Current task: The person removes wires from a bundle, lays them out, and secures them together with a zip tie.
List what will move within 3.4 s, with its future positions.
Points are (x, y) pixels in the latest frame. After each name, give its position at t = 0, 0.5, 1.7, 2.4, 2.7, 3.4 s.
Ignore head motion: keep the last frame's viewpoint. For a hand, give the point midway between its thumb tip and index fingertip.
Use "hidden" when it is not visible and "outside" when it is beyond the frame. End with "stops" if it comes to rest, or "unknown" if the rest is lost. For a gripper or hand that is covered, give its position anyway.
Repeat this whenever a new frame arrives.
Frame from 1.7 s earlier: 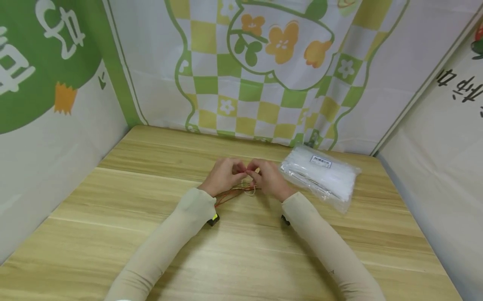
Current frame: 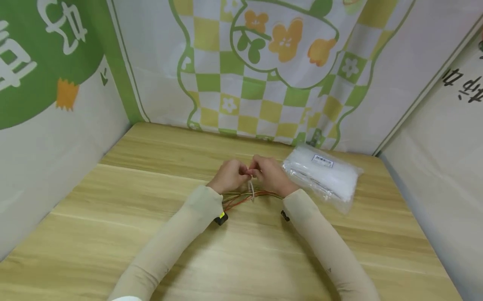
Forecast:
bundle of colored wires: (251, 195) (255, 190) (260, 186) (257, 182) (253, 177) (254, 177)
white zip tie: (252, 186) (256, 182) (258, 171) (256, 164) (256, 157) (255, 158)
left hand: (244, 178) (247, 185) (249, 186) (247, 188) (243, 182) (238, 179)
right hand: (243, 172) (246, 154) (250, 156) (249, 151) (248, 170) (253, 179)

